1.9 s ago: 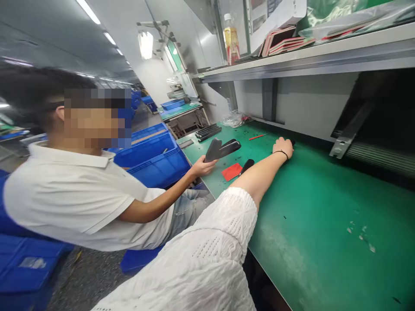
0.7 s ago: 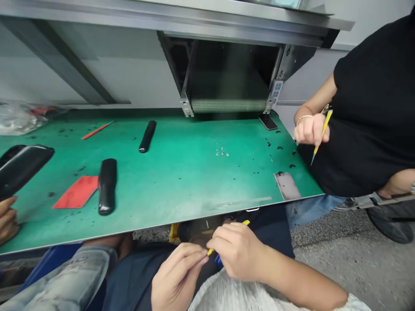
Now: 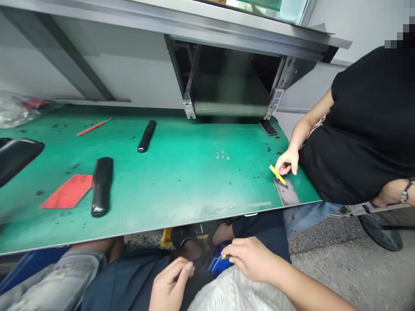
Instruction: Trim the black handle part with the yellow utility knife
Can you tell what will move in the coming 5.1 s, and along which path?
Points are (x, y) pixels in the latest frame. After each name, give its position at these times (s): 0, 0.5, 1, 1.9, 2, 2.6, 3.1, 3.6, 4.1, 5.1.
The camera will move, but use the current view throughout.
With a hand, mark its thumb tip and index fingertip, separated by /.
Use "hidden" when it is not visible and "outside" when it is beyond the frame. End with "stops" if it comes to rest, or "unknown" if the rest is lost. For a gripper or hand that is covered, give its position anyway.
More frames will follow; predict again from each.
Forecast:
yellow utility knife: (226, 255) (219, 244) (208, 247) (210, 240) (211, 239) (209, 238) (209, 237) (205, 241) (205, 242) (188, 250)
small black plastic scraps: (276, 155) (276, 155) (276, 155) (276, 155) (276, 155) (269, 147) (257, 162) (257, 162) (258, 165) (241, 179)
left hand: (193, 262)/(192, 277) (232, 262)/(235, 262) (218, 251)/(220, 256) (221, 246)/(224, 252) (221, 246)/(223, 251) (218, 240)/(221, 244) (219, 242)/(222, 247) (215, 246)/(218, 251) (213, 245)/(217, 249) (199, 255)/(203, 259)
right hand: (232, 259)/(223, 257) (218, 254)/(219, 253) (322, 174)/(317, 175) (282, 161)/(286, 157) (280, 158)/(282, 155) (266, 146)/(266, 140) (275, 157)/(273, 153) (275, 166)/(279, 165) (263, 162)/(264, 159) (244, 178)/(246, 165)

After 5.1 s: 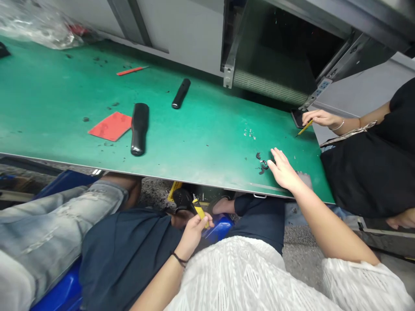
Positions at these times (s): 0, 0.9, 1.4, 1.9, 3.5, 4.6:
yellow utility knife: (200, 211) (181, 216) (177, 223) (190, 213) (200, 210) (289, 160)
small black plastic scraps: (263, 163) (227, 177) hidden hidden hidden hidden
left hand: (209, 217)/(210, 221) (191, 221)/(196, 224) (185, 224)/(189, 227) (199, 216)/(203, 221) (208, 219)/(212, 218) (234, 215)/(237, 191)
right hand: (267, 163)/(270, 151) (226, 191)/(224, 184) unknown

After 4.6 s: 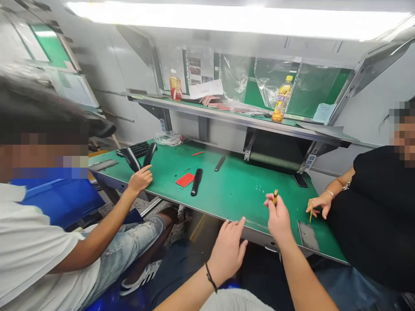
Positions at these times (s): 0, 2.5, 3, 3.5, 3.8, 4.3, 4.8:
yellow utility knife: (275, 200) hidden hidden hidden (237, 245) (231, 262) (232, 258)
black handle part: hidden (243, 193) (235, 217) (228, 258) (223, 253) (217, 240) (190, 228)
left hand: (243, 241)/(246, 221) (249, 218)/(249, 204) (209, 199)/(220, 200) (228, 238)/(238, 231) (224, 233)/(233, 229) (214, 221)/(223, 219) (178, 216)/(191, 208)

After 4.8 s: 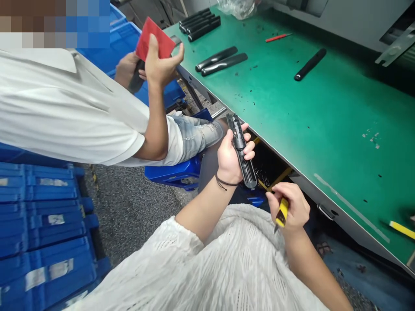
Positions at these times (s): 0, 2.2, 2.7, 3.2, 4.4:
yellow utility knife: (282, 213) hidden (303, 193) hidden outside
black handle part: (241, 151) (254, 172) (255, 177) (255, 179) (263, 183)
left hand: (231, 130)/(247, 126) (263, 150)/(268, 141) (266, 151)/(267, 132) (262, 151)/(267, 136) (278, 164)/(289, 139)

